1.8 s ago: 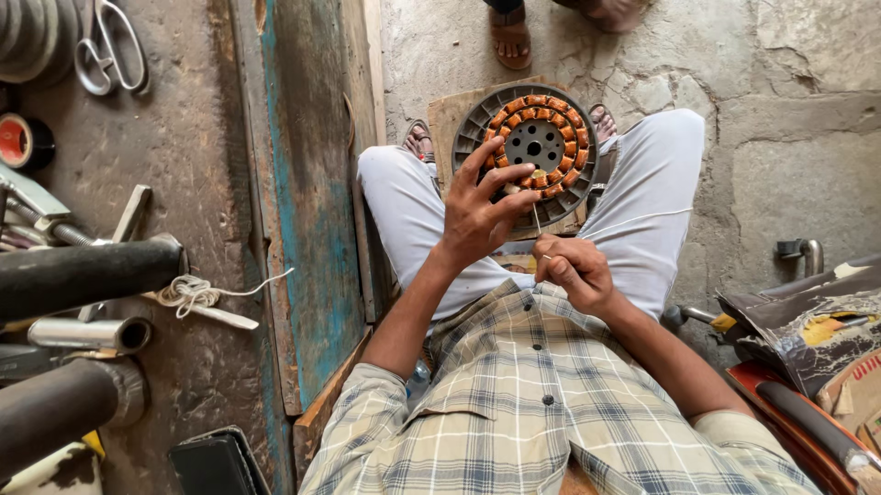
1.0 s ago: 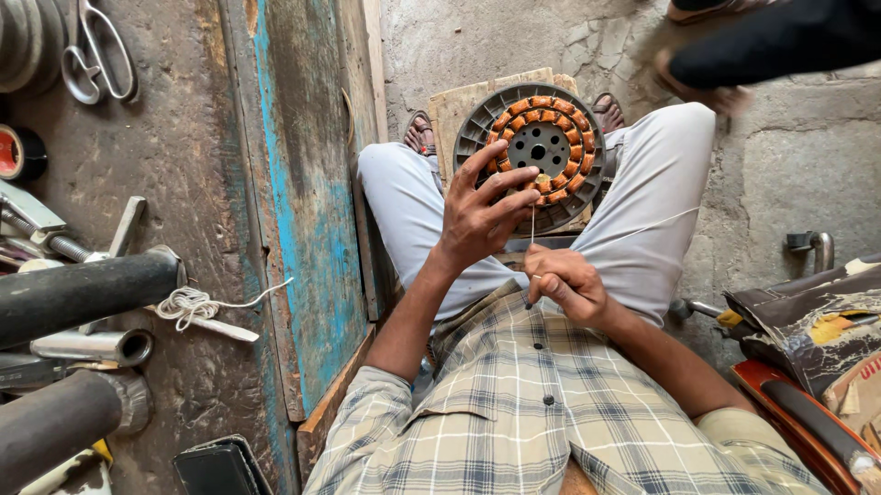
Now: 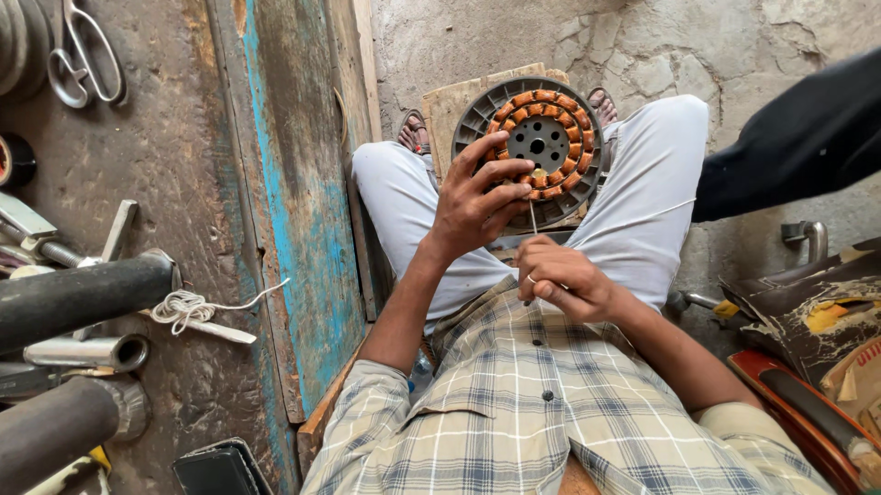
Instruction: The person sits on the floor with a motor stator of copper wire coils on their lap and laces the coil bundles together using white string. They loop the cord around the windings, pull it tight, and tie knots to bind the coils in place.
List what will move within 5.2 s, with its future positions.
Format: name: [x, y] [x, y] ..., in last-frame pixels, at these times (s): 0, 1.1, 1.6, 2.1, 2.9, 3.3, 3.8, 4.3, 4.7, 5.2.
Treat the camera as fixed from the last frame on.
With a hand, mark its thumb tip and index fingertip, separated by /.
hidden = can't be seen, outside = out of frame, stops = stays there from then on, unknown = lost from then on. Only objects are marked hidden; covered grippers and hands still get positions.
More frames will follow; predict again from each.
white lacing string: [534, 228] [562, 262] [516, 203] [513, 188] [532, 227] [544, 208] [498, 192] [498, 182] [556, 250] [561, 261]
left hand: [526, 204]/[522, 191] [550, 310]/[552, 253] [457, 219]/[415, 183] [412, 182]/[373, 164] [509, 234]/[512, 236] [523, 263]/[515, 207] [456, 194]/[430, 168] [380, 174]/[371, 161] [551, 260]/[556, 239] [526, 260]/[529, 246]
right hand: [532, 291]/[531, 302] [584, 281]/[582, 264] [585, 233]/[589, 221] [603, 210]/[613, 201] [562, 227]/[571, 215] [550, 236]/[556, 223] [561, 224]/[568, 215] [604, 194]/[609, 183] [572, 257]/[573, 243] [608, 281]/[606, 265]

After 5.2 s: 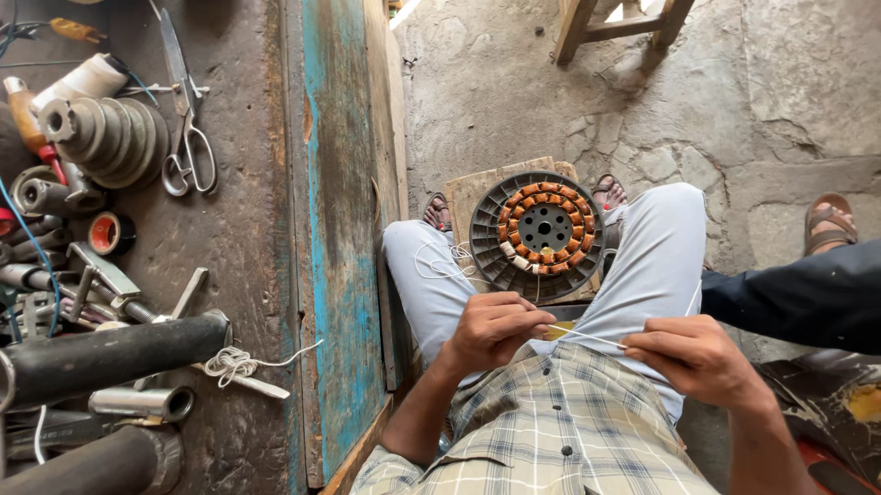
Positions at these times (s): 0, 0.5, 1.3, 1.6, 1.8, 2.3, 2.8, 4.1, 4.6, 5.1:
white lacing string: [578, 334] [507, 292] [493, 276] [543, 346] [499, 302] [535, 320] [430, 269] [528, 339] [523, 348] [518, 356]
left hand: [543, 331]/[545, 318] [385, 267]/[393, 261] [385, 258]/[398, 255] [550, 371]/[543, 345] [381, 291]/[406, 292] [525, 330]/[527, 316] [550, 353]/[546, 296] [499, 342]/[492, 330] [481, 345]/[476, 330] [456, 333]/[455, 325]
right hand: [627, 356]/[624, 340] [612, 327]/[611, 315] [600, 298]/[603, 286] [556, 345]/[558, 332] [584, 318]/[585, 306] [556, 329]/[558, 315] [554, 327]/[557, 314] [613, 354]/[613, 342] [592, 376]/[591, 358] [613, 394]/[606, 380]

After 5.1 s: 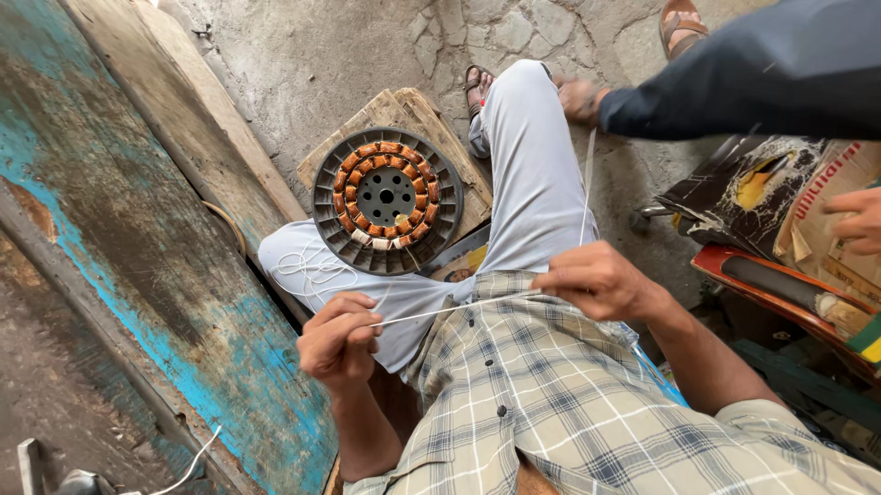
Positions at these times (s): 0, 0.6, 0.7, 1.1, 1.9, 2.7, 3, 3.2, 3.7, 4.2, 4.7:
white lacing string: [447, 309] [350, 270] [380, 297] [336, 273] [395, 267] [328, 265] [325, 273] [325, 270] [328, 266] [323, 269] [319, 272]
left hand: [371, 330]/[373, 316] [476, 334]/[464, 299] [383, 340]/[395, 322] [459, 296]/[433, 260] [348, 283]/[361, 278] [483, 306]/[481, 301] [444, 277]/[436, 269] [464, 266]/[448, 254] [453, 259]/[442, 255] [440, 261]/[432, 249] [435, 262]/[426, 251]
right hand: [548, 293]/[537, 284] [469, 335]/[458, 313] [475, 290]/[469, 275] [466, 282]/[460, 266] [495, 236]/[491, 223] [558, 167]/[541, 165] [476, 251]/[453, 239] [468, 254]/[444, 237] [467, 261]/[442, 234] [478, 236]/[479, 223] [497, 250]/[478, 200]

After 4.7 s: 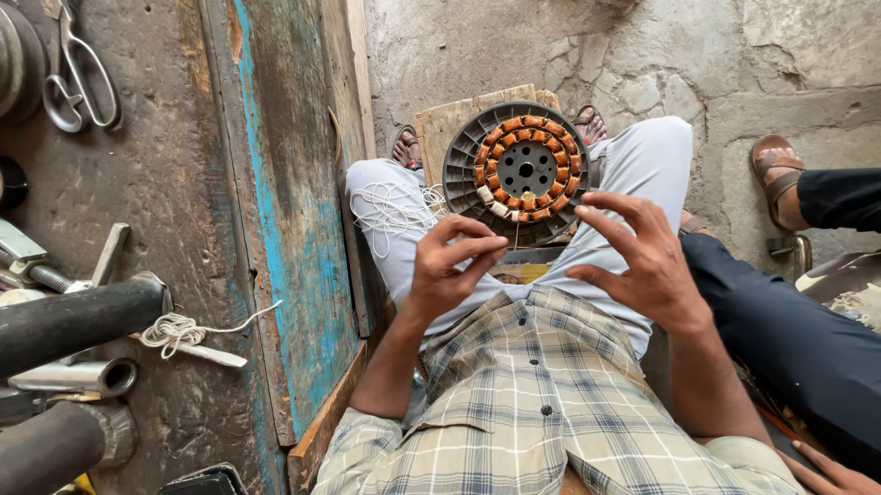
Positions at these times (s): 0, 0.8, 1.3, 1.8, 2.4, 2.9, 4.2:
white lacing string: [399, 210] [405, 212] [405, 214] [403, 213] [401, 212] [408, 212] [512, 230]
left hand: [503, 254]/[504, 239] [513, 253]/[510, 253] [531, 236]/[516, 231] [526, 245]/[500, 234] [510, 231]/[502, 216] [516, 254]/[514, 244] [507, 275]/[521, 268]
right hand: [571, 270]/[580, 216] [559, 254]/[566, 248] [572, 217]/[583, 216] [564, 215]/[573, 215] [544, 193]/[546, 182] [541, 214]/[555, 211] [614, 244]/[599, 234]

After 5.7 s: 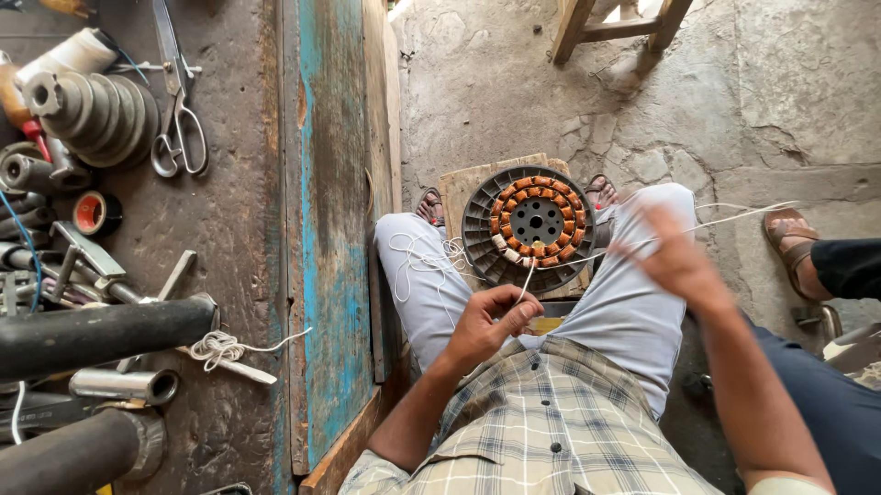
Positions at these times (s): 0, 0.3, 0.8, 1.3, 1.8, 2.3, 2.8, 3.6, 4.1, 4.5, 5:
white lacing string: [544, 267] [586, 252] [584, 248] [547, 265] [540, 271] [541, 275] [562, 269] [539, 269] [530, 273] [523, 263] [543, 246]
left hand: [531, 311]/[539, 311] [520, 304]/[527, 306] [524, 305]/[532, 305] [528, 308]/[535, 314] [526, 318]/[533, 322] [524, 318]/[531, 321] [531, 318]/[536, 324] [493, 347]/[505, 344] [498, 321]/[522, 326] [506, 270]/[516, 256] [516, 273]/[521, 247]
right hand: [608, 244]/[645, 197] [813, 190]/[796, 193] [758, 195]/[741, 194] [770, 246]/[721, 258] [643, 309]/[623, 299] [593, 321]/[605, 312] [606, 283]/[604, 237] [644, 268]/[638, 278] [575, 282]/[580, 257] [526, 288]/[519, 274] [535, 292]/[543, 288]

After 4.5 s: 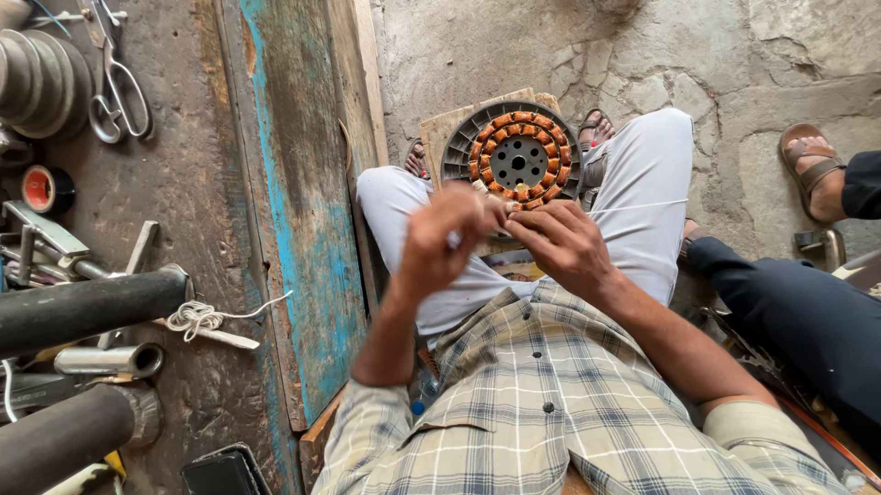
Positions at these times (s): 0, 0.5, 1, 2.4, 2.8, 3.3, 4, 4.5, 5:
white lacing string: [512, 208] [533, 189] [544, 190] [547, 194] [539, 182] [541, 180] [553, 214] [575, 211] [545, 253]
left hand: [492, 216]/[502, 201] [506, 220]/[510, 192] [517, 226]/[529, 213] [523, 222]/[523, 208] [525, 218]/[511, 203] [522, 222]/[527, 213] [522, 222]/[525, 209] [522, 221]/[522, 206] [518, 222]/[519, 204]
right hand: [518, 234]/[509, 220] [527, 238]/[534, 233] [552, 239]/[556, 234] [543, 241]/[549, 238] [526, 199]/[537, 196] [530, 192]/[545, 190] [612, 262]/[604, 248] [598, 219]/[636, 143] [544, 270]/[546, 273]

